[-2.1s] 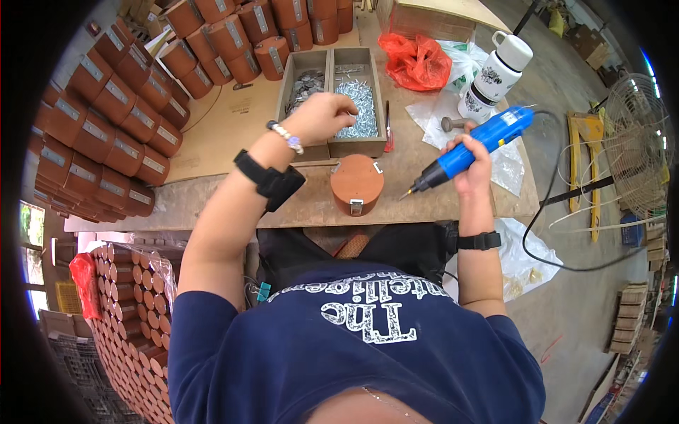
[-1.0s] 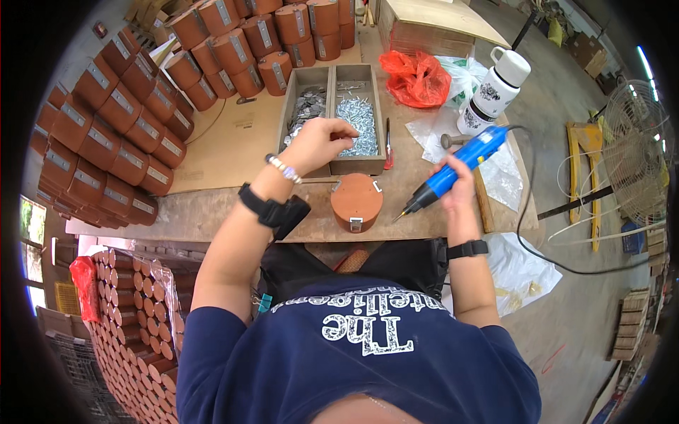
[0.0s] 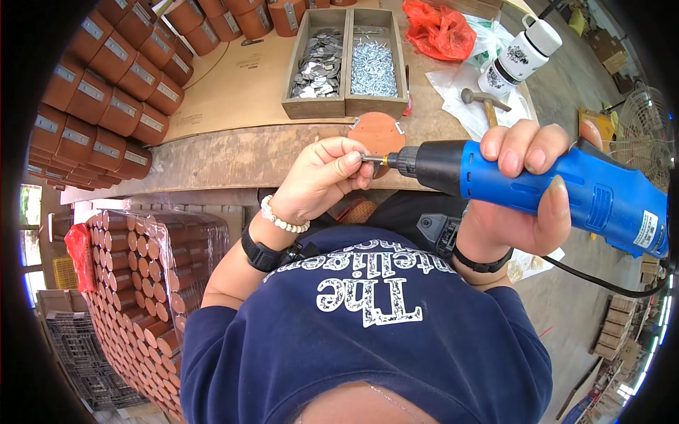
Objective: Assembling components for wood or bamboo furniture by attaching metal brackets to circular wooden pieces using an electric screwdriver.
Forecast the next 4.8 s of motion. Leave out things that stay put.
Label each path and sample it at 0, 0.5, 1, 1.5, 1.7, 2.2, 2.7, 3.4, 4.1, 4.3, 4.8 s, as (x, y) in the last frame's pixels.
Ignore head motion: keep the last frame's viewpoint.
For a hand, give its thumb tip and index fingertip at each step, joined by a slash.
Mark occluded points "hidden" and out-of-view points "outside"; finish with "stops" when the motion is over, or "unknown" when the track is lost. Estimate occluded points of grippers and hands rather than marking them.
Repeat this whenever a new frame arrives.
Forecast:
blue electric screwdriver: (530, 185) (534, 198) (545, 175) (568, 196) (567, 195) (560, 185) (555, 177) (550, 173) (543, 167) (540, 166) (530, 148)
small silver screw: (363, 158) (378, 173) (396, 149) (428, 154) (429, 154) (419, 152) (412, 150) (406, 150) (406, 151) (401, 151) (383, 147)
small flat metal plate: hidden hidden hidden hidden hidden (380, 130) (378, 139) (376, 151) stops
left hand: (352, 155)/(365, 154) (370, 170)/(377, 173) (391, 108)/(398, 105) (317, 68)/(314, 62) (314, 67)/(313, 65) (368, 128)/(381, 124) (360, 162)/(374, 152) (368, 156)/(376, 133) (378, 167)/(370, 136) (373, 165)/(370, 144) (373, 165)/(374, 144)
right hand: (565, 206)/(594, 115) (552, 241)/(606, 135) (589, 194)/(610, 124) (603, 221)/(626, 161) (603, 219)/(624, 161) (603, 207)/(619, 148) (599, 193)/(612, 135) (592, 186)/(604, 127) (582, 173)/(591, 117) (578, 169)/(588, 113) (539, 150)/(557, 86)

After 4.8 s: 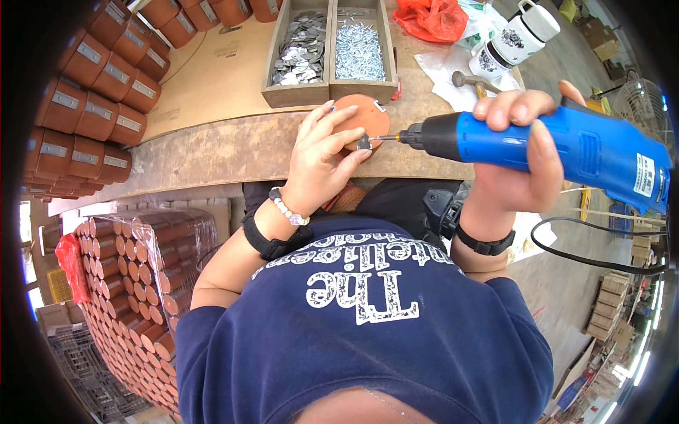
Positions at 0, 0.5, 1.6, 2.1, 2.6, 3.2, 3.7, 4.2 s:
blue electric screwdriver: (536, 143) (523, 111) (483, 81) (482, 66) (484, 68) (482, 63) (487, 47) (458, 40)
small silver screw: (373, 139) (363, 135) (351, 132) (351, 136) hidden hidden hidden (360, 147)
right hand: (547, 147)/(567, 79) (469, 98)/(504, 38) (418, 87)/(454, 17) (404, 79)/(435, 12) (403, 84)/(432, 19) (397, 85)/(424, 17) (397, 82)/(417, 26) (371, 90)/(387, 24)

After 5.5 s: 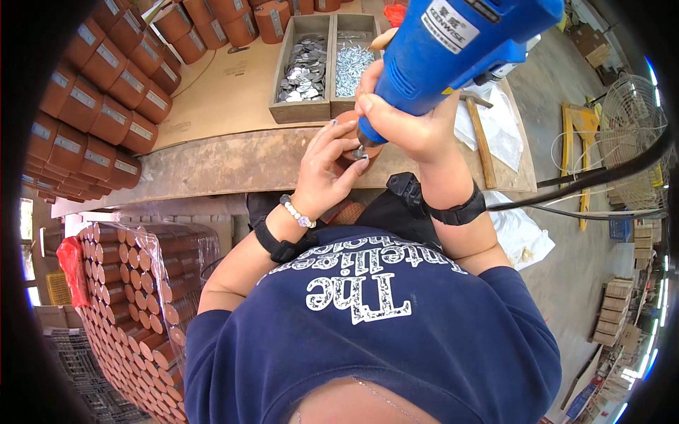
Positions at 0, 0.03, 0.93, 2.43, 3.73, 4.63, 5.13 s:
blue electric screwdriver: (437, 53) (439, 54) (546, 135) (445, 59) (494, 47) (547, 133) (545, 132)
brown wooden cylinder with brackets: (353, 135) (353, 135) (339, 137) (350, 143) (353, 147) (355, 135) (355, 135)
small flat metal plate: (360, 155) (359, 155) (322, 139) (346, 138) (342, 134) (334, 131) (334, 131)
left hand: (361, 165)/(355, 147) (362, 166)/(356, 147) (339, 161)/(344, 114) (335, 139)/(332, 130) (333, 135)/(332, 122) (357, 83)/(364, 70) (344, 88)/(347, 85)
right hand: (363, 101)/(378, 45) (363, 102)/(379, 46) (554, 133)/(571, 76) (381, 70)/(407, 27) (436, 44)/(460, 7) (539, 125)/(557, 80) (540, 123)/(553, 82)

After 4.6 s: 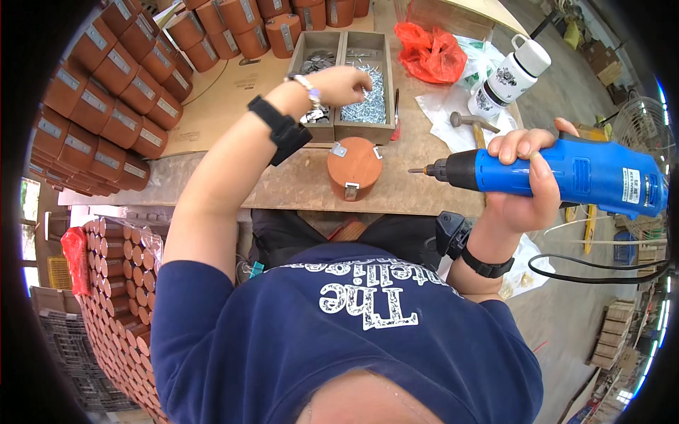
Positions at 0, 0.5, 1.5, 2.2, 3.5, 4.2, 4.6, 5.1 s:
blue electric screwdriver: (546, 173) (545, 171) (507, 176) (519, 183) (527, 187) (504, 166) (491, 152) (477, 139)
small silver screw: hidden hidden (356, 156) (374, 174) (383, 174) (355, 181) (349, 177) (346, 179)
left hand: (364, 104)/(372, 91) (352, 107)/(355, 104) (346, 162)/(350, 152) (366, 175)/(371, 178) (353, 178)/(355, 173) (352, 188)/(354, 172) stops
right hand: (538, 166)/(562, 116) (539, 162)/(558, 117) (535, 181)/(560, 125) (535, 195)/(565, 111) (555, 194)/(573, 134) (484, 156)/(509, 102) (442, 143)/(478, 89) (411, 137)/(447, 80)

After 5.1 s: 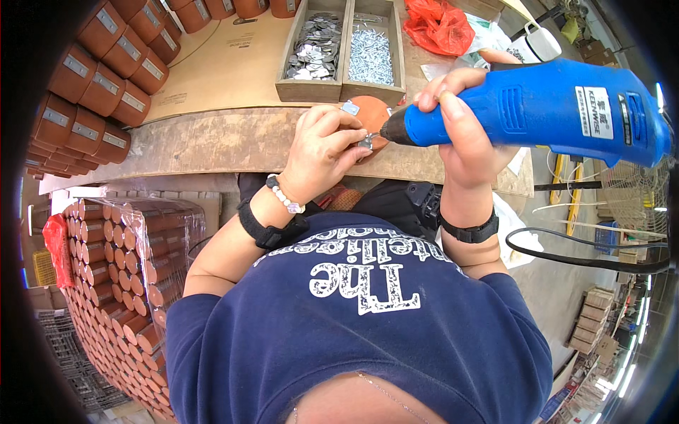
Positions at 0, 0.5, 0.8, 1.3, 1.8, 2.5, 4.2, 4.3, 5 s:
blue electric screwdriver: (515, 108) (500, 70) (485, 53) (483, 56) (487, 63) (510, 87) (558, 159) (558, 160) (551, 157)
brown wooden cylinder with brackets: (367, 123) (367, 124) (367, 125) (368, 126) (367, 126) (373, 125) (393, 123) stops
small flat metal plate: (350, 108) (350, 108) (351, 108) (350, 108) (350, 109) (350, 108) (372, 98) stops
small flat metal plate: (366, 142) (367, 140) (365, 141) (364, 140) (363, 140) (360, 143) (353, 126) stops
left hand: (361, 150)/(363, 134) (362, 150)/(361, 135) (360, 150)/(360, 136) (360, 150)/(360, 136) (360, 149)/(358, 136) (360, 155)/(361, 129) (353, 77)/(354, 73) (355, 77)/(356, 72) (381, 103)/(378, 93)
right hand: (449, 97)/(487, 48) (405, 85)/(441, 32) (397, 72)/(427, 27) (402, 66)/(416, 61) (407, 74)/(433, 30) (459, 79)/(481, 39) (555, 149)/(568, 110) (555, 150)/(569, 109) (570, 158)/(582, 113)

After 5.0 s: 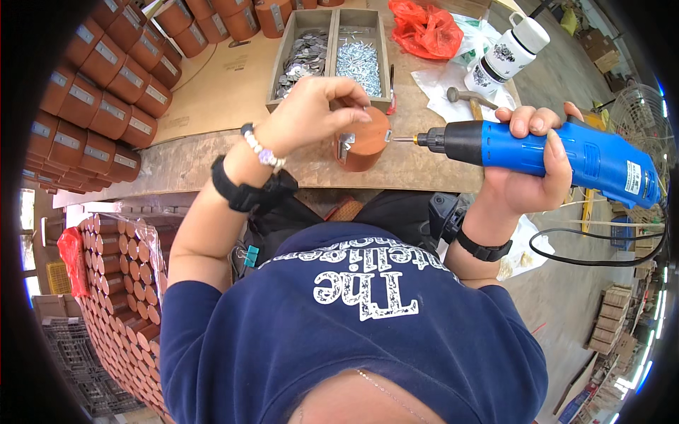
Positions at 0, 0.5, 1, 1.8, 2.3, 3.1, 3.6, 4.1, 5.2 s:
blue electric screwdriver: (536, 152) (522, 155) (536, 177) (540, 168) (543, 165) (541, 164) (545, 168) hidden (529, 155)
brown wooden cylinder with brackets: (363, 140) (363, 140) (363, 140) (365, 130) (344, 139) stops
small flat metal plate: (348, 139) hidden hidden (349, 135) (323, 127) (323, 127) (323, 127) hidden (323, 124)
small silver screw: hidden (370, 143) (389, 159) (393, 139) (395, 139) (399, 140) (402, 142) hidden (382, 149)
small flat metal plate: hidden hidden hidden hidden hidden hidden (298, 70) (354, 138) (348, 150)
left hand: (363, 115)/(360, 106) (368, 150)/(369, 143) (383, 164)/(382, 162) (370, 156)/(351, 96) (319, 106)/(325, 77) (303, 91)/(293, 83) (297, 69)/(291, 68) (347, 133)/(349, 129) (345, 158)/(343, 145)
right hand: (556, 149)/(567, 98) (543, 158)/(561, 96) (549, 182)/(580, 108) (560, 169)/(579, 118) (559, 164)/(574, 114) (555, 161)/(571, 113) (559, 168)/(577, 119) unknown

